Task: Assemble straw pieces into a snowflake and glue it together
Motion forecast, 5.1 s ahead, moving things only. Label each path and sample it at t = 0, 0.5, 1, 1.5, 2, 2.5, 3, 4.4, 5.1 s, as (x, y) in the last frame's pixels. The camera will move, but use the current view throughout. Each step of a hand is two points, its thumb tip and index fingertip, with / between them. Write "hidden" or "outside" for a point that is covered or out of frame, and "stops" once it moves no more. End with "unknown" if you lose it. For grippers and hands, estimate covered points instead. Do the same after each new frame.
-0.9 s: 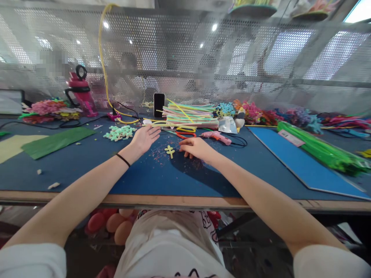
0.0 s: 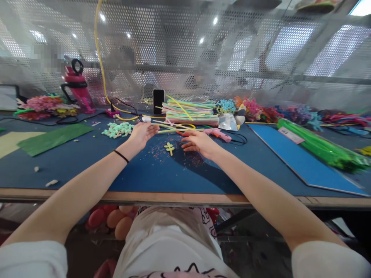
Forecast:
yellow pipe cleaner: (173, 128) (173, 128) (181, 131) (213, 116) (184, 137) (178, 126) (178, 126) (187, 176) (156, 185)
left hand: (151, 124)/(152, 123) (157, 124)/(160, 125) (165, 139)/(168, 138) (165, 138)/(165, 132) (165, 123)/(171, 123) (154, 126)/(157, 124) (148, 127)/(150, 123) (171, 139)/(170, 141) (170, 138)/(169, 140)
right hand: (185, 140)/(183, 134) (179, 139)/(176, 124) (188, 131)/(181, 127) (213, 103)/(209, 120) (181, 131)/(181, 141) (202, 120)/(200, 123) (211, 120)/(207, 121) (191, 140)/(192, 144) (183, 135)/(181, 138)

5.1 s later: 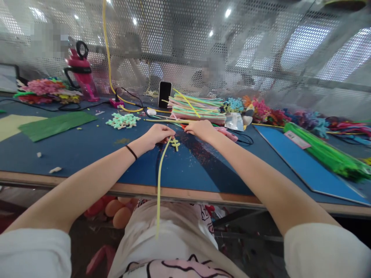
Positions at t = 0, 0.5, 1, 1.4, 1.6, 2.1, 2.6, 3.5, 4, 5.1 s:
yellow pipe cleaner: (159, 179) (162, 179) (172, 181) (201, 168) (201, 158) (188, 102) (195, 98) (204, 99) (212, 103) (212, 110)
left hand: (176, 133)/(174, 136) (175, 132)/(174, 134) (174, 131)/(173, 133) (171, 130)/(171, 132) (168, 127)/(169, 127) (164, 118)/(165, 117) (185, 135)/(184, 134) (186, 136)/(184, 132) (194, 146)/(184, 135) (193, 139)/(184, 128)
right hand: (189, 131)/(186, 134) (194, 132)/(192, 135) (190, 132)/(189, 136) (220, 151)/(224, 152) (198, 140)/(210, 149) (203, 119)/(212, 122) (199, 122)/(193, 125) (193, 130)/(189, 127) (192, 141)/(190, 142) (193, 133)/(191, 135)

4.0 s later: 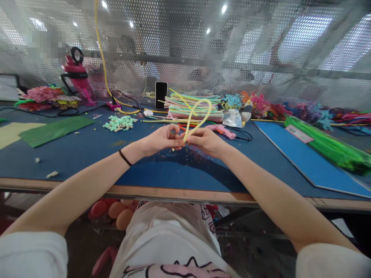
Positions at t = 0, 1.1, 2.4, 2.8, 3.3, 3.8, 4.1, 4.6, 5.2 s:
yellow pipe cleaner: (204, 101) (205, 108) (220, 109) (190, 116) (183, 124) (179, 125) (176, 132) (174, 132) (173, 135)
left hand: (188, 145)/(179, 134) (187, 138)/(178, 127) (185, 141)/(181, 142) (188, 139)/(184, 138) (189, 136)/(186, 139) (186, 130)/(184, 134) (180, 127)/(179, 130) (174, 124)/(177, 126) (171, 121)/(170, 122)
right hand: (185, 140)/(185, 141) (187, 132)/(186, 134) (185, 139)/(183, 139) (180, 142)/(187, 145) (178, 151)/(187, 153) (177, 153)/(185, 155) stops

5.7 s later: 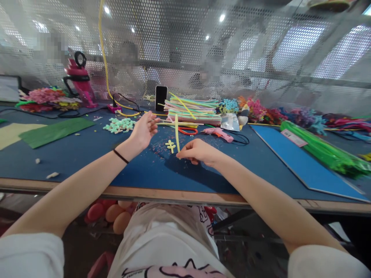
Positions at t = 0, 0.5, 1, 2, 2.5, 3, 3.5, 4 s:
yellow pipe cleaner: (177, 134) (167, 139) (168, 149) (180, 150) (185, 142) (188, 147) (183, 145) (178, 137)
left hand: (153, 112)/(157, 117) (176, 128)/(180, 132) (185, 140)/(181, 145) (184, 146)/(179, 148) (187, 141)/(181, 144) (189, 151)/(183, 151) (182, 142)/(178, 146) (181, 133)/(177, 137)
right hand: (175, 158)/(183, 159) (181, 134)/(184, 142) (184, 140)/(184, 140) (183, 142)/(184, 145) (190, 137)/(184, 135) (188, 145)/(188, 147) (182, 137)/(191, 143) (180, 133)/(180, 137)

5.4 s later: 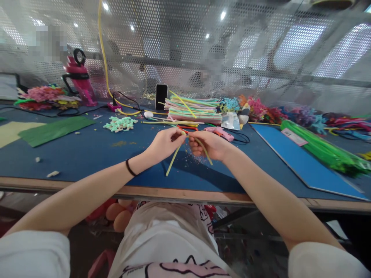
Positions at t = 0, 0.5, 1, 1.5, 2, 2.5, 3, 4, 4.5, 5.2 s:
yellow pipe cleaner: (182, 137) (182, 142) (179, 144) (182, 145) (186, 145) (178, 142) (179, 148) (184, 143) (184, 143) (183, 149)
left hand: (185, 137)/(184, 140) (184, 135)/(182, 139) (185, 137)/(181, 141) (189, 139)/(186, 144) (180, 146)/(181, 146) (182, 139)/(181, 144) (184, 144)/(182, 147) (183, 132)/(182, 136) (181, 133)/(179, 136) (189, 137)/(183, 141)
right hand: (185, 134)/(193, 141) (186, 137)/(186, 137) (183, 136)/(182, 132) (192, 138)/(184, 140) (187, 146)/(189, 150) (189, 134)/(187, 146) (186, 140)/(190, 147) (180, 136)/(183, 140) (177, 144)/(188, 142) (182, 147)/(183, 142)

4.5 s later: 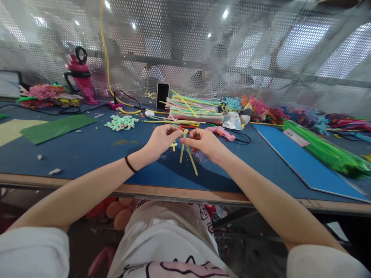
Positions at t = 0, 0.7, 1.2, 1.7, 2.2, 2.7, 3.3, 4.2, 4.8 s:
yellow pipe cleaner: (185, 142) (185, 149) (179, 147) (180, 147) (182, 140) (186, 135) (187, 141) stops
left hand: (183, 132)/(181, 135) (191, 136)/(184, 140) (182, 133)/(177, 141) (181, 133)/(175, 141) (181, 126)/(182, 135) (189, 133)/(182, 136) (191, 137)/(185, 140) (190, 142)/(187, 145) (187, 135)/(185, 136)
right hand: (178, 144)/(189, 141) (184, 146)/(184, 141) (175, 151)/(181, 149) (178, 150)/(184, 148) (185, 146)/(186, 148) (188, 139)/(194, 141) (186, 134)/(187, 136) (185, 137)/(189, 140) (185, 135)/(189, 139)

